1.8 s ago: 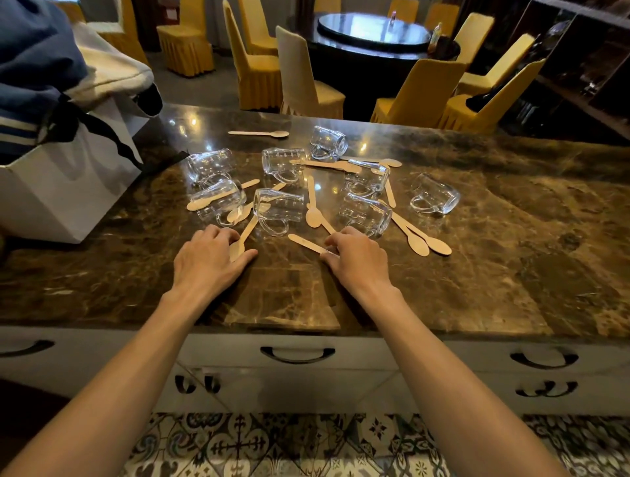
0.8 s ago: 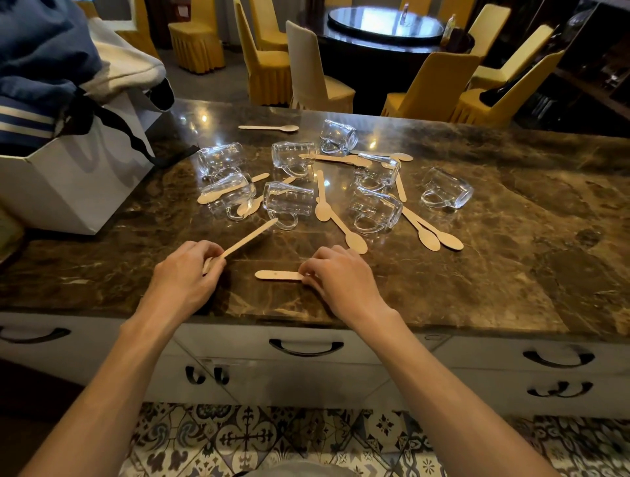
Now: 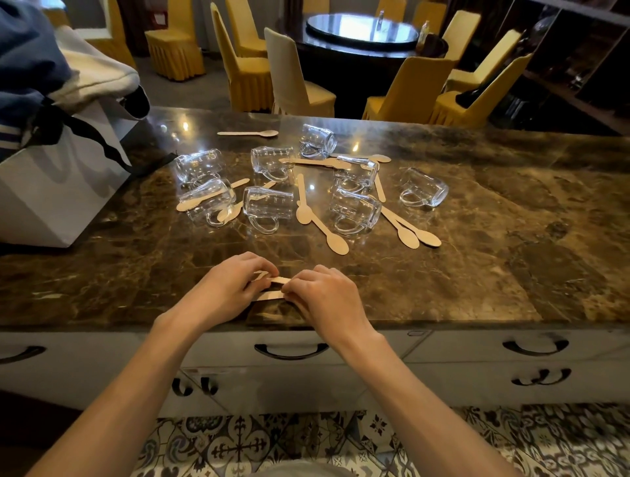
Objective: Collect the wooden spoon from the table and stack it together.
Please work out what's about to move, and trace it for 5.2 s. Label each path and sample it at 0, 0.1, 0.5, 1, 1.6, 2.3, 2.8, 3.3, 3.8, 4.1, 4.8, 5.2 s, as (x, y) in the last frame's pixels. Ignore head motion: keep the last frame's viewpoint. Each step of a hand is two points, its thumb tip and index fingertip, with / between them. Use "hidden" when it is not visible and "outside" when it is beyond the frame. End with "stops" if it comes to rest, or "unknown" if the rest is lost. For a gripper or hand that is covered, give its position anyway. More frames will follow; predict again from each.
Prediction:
wooden spoon: (273, 279) (275, 280) (285, 284) stops
wooden spoon: (302, 198) (302, 198) (302, 198) (302, 198) (303, 195) (309, 168) (301, 183) (293, 248) (287, 280) (292, 282) (281, 284) (287, 290)
wooden spoon: (325, 230) (325, 230) (325, 230) (325, 230) (324, 221) (334, 196) (323, 185) (307, 208) (296, 242) (290, 251) (293, 276) (293, 281)
left hand: (270, 277)/(280, 269) (271, 279)/(281, 271) (275, 272)/(284, 266) (290, 187)/(307, 178) (298, 187)/(312, 187) (309, 173)/(318, 172) (285, 173)/(295, 170) (276, 238)/(286, 241) (280, 272)/(288, 269) (282, 275)/(289, 270) (249, 264)/(251, 267) (238, 240)/(243, 239)
right hand: (287, 293)/(282, 285) (289, 294)/(284, 285) (308, 269)/(307, 263) (318, 237)/(329, 232) (328, 222)/(331, 223) (342, 205)/(343, 211) (330, 197)/(333, 198) (316, 218)/(319, 215) (306, 245)/(307, 244) (301, 252)/(302, 250) (301, 267)/(299, 263) (296, 248)/(294, 243)

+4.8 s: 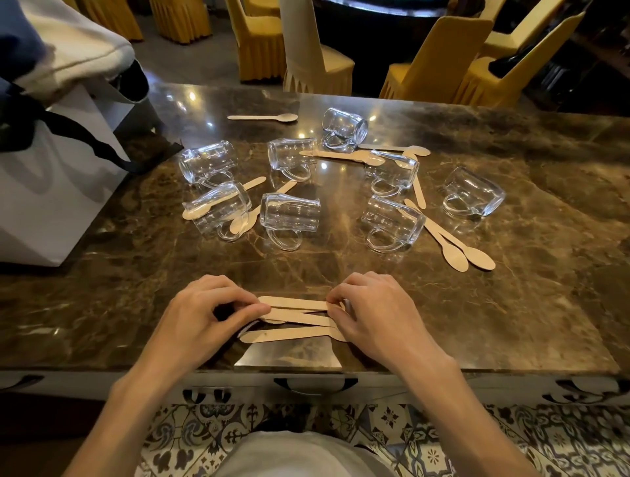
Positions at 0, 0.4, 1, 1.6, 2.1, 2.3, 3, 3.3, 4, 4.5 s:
wooden spoon: (222, 198) (222, 198) (222, 198) (224, 196) (221, 197) (222, 196) (220, 192) (205, 183) (240, 118) (252, 156)
wooden spoon: (260, 208) (260, 208) (260, 208) (259, 204) (253, 210) (256, 210) (259, 212) (271, 205) (305, 173) (298, 188)
left hand: (265, 310)/(266, 306) (250, 279)/(256, 272) (252, 163)/(249, 159) (258, 178)/(251, 169) (253, 181)/(248, 171) (256, 175)/(251, 171) (257, 165)/(249, 165) (249, 130)/(245, 141) (218, 89)/(214, 79) (209, 128)/(207, 115)
right hand: (325, 302)/(322, 294) (319, 280)/(316, 272) (299, 187)/(295, 184) (282, 185)/(271, 177) (278, 188)/(262, 185) (281, 187)/(266, 187) (287, 192)/(279, 190) (296, 189)/(285, 186) (326, 170)/(322, 170) (329, 187)/(324, 184)

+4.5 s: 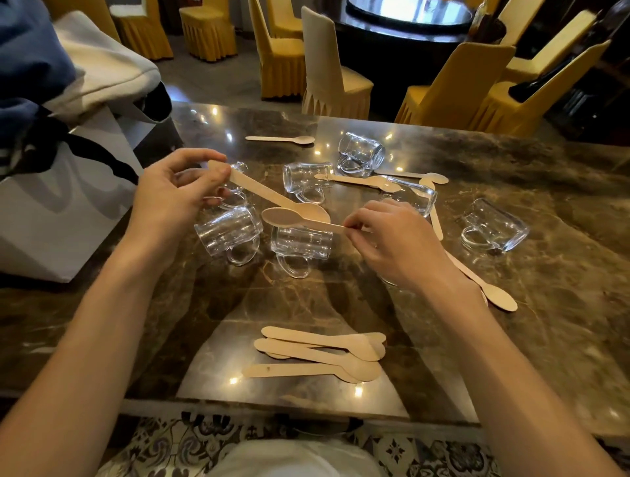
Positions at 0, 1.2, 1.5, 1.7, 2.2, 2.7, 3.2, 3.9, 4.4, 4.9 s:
wooden spoon: (269, 194) (320, 328) (317, 333) stops
wooden spoon: (315, 224) (315, 347) (312, 353) (317, 356) stops
wooden spoon: (365, 181) (365, 181) (365, 181) (365, 181) (365, 181) (365, 181) (359, 189) (362, 190) (366, 184) (382, 173)
wooden spoon: (460, 286) (460, 286) (460, 286) (460, 286) (460, 286) (458, 285) (455, 284) (461, 287) (458, 280) (455, 250)
left hand: (228, 166)/(226, 153) (282, 322)/(284, 321) (280, 332)/(281, 334) (282, 332)/(283, 334) (295, 317)/(297, 316) (348, 205)/(351, 194) (357, 193)/(353, 183) (344, 186)/(348, 183) (351, 176)/(357, 173) (368, 165)/(370, 160)
right hand: (347, 226)/(342, 223) (348, 351)/(344, 344) (344, 363)/(342, 354) (343, 363)/(341, 358) (354, 344)/(355, 336) (420, 282)/(424, 275) (459, 281)/(461, 273) (455, 292)/(467, 278) (458, 289)/(464, 278) (456, 268)/(460, 259)

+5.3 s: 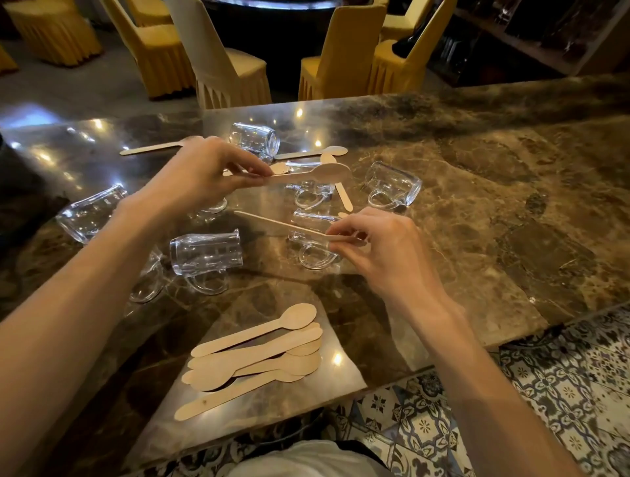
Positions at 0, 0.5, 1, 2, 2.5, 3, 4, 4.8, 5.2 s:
wooden spoon: (293, 177) (273, 231) (256, 297) (257, 330) (251, 334) stops
wooden spoon: (307, 231) (263, 284) (246, 353) (242, 359) stops
wooden spoon: (369, 273) (369, 273) (369, 273) (369, 273) (369, 273) (369, 273) (382, 232) (376, 238) (371, 220)
left hand: (263, 186)/(273, 174) (236, 245)/(255, 232) (224, 306)/(238, 300) (230, 337)/(244, 333) (237, 303)/(248, 297) (265, 194)/(263, 180) (255, 180)/(250, 177) (256, 171)/(257, 166) (257, 153)/(258, 149)
right hand: (327, 246)/(324, 233) (294, 288)/(290, 276) (281, 340)/(276, 330) (276, 366)/(278, 354) (289, 325)/(294, 314) (345, 250)/(347, 236) (366, 232)/(361, 220) (368, 235)/(359, 230) (362, 222)/(358, 215)

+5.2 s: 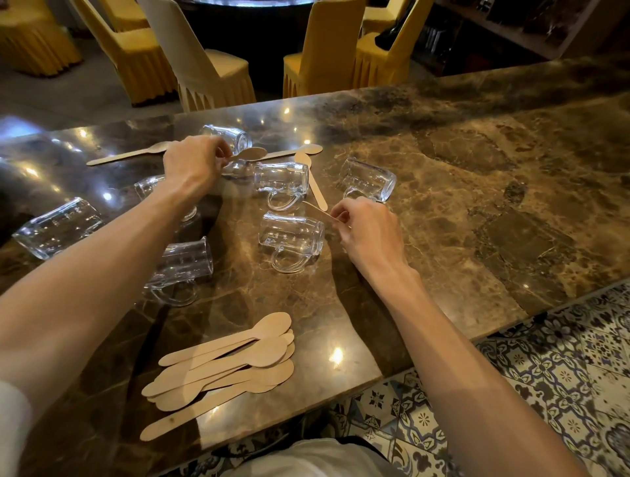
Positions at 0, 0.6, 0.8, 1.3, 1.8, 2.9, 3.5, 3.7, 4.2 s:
wooden spoon: (231, 158) (232, 155) (240, 169) (248, 255) (237, 303) (231, 332) stops
wooden spoon: (334, 218) (311, 225) (286, 234) (222, 296) (225, 347) (220, 353) (243, 351) stops
left hand: (228, 153)/(229, 149) (232, 162)/(235, 147) (240, 177)/(250, 159) (240, 264)/(256, 252) (239, 307)/(250, 302) (242, 330)/(252, 323) (248, 254)/(261, 252) (252, 222)/(263, 218) (257, 149)/(260, 145)
right hand: (336, 219)/(332, 212) (304, 227)/(300, 218) (288, 238)/(281, 228) (238, 296)/(222, 288) (239, 343)/(219, 338) (231, 367)/(221, 365) (256, 279)/(245, 270) (282, 239)/(273, 231) (321, 187)/(316, 184)

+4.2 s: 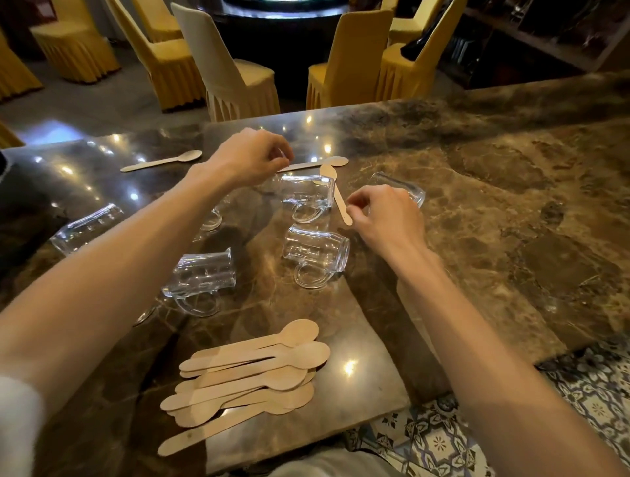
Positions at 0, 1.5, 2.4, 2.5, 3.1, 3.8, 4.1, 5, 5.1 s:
wooden spoon: (311, 164) (320, 160) (333, 143) (334, 140) (323, 140) (298, 215) (272, 260) (248, 330) (249, 329)
wooden spoon: (336, 194) (339, 188) (343, 175) (343, 172) (323, 182) (290, 240) (268, 289) (250, 347) (250, 341)
left hand: (289, 159)/(292, 155) (308, 164)/(308, 157) (318, 147)/(322, 142) (316, 144)/(320, 140) (299, 146)/(309, 137) (272, 220)/(288, 215) (246, 263)/(263, 259) (231, 331)/(245, 327) (230, 328)/(245, 326)
right hand: (351, 200)/(346, 197) (353, 205)/(355, 199) (354, 197)/(359, 195) (355, 196)/(359, 195) (351, 194)/(356, 197) (328, 254)/(331, 254) (309, 291)/(309, 289) (284, 333)/(282, 327) (285, 330)/(283, 323)

